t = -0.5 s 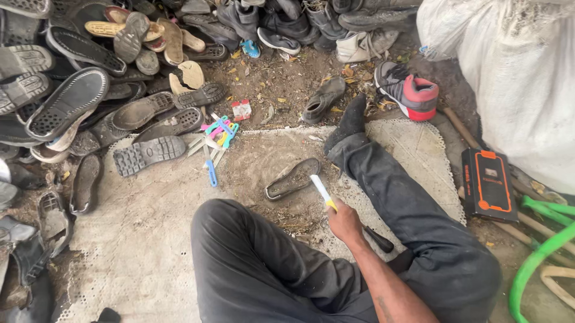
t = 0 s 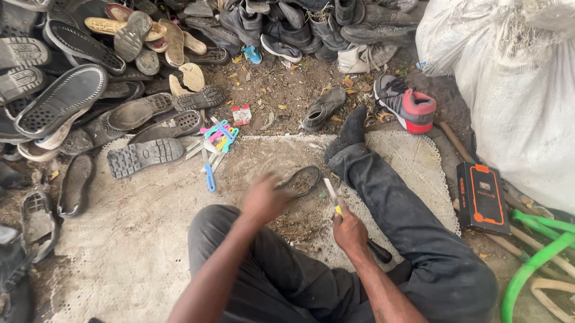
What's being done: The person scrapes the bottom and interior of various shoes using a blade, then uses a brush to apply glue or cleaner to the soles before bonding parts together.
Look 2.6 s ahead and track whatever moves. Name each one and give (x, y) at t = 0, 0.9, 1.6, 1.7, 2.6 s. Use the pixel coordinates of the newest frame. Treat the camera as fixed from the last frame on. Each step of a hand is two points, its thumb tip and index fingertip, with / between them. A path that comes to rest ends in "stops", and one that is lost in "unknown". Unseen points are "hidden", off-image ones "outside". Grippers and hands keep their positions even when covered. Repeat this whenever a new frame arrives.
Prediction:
yellow-handled knife: (333, 196) (328, 192) (327, 193) stops
left hand: (290, 198)/(279, 182) (311, 192)/(298, 164) (311, 191)/(299, 164) (311, 191)/(300, 164) (154, 173)/(155, 171)
right hand: (337, 214)/(341, 196) (332, 210)/(335, 191) (330, 211)/(334, 193) (329, 211)/(332, 197) (328, 206)/(330, 189)

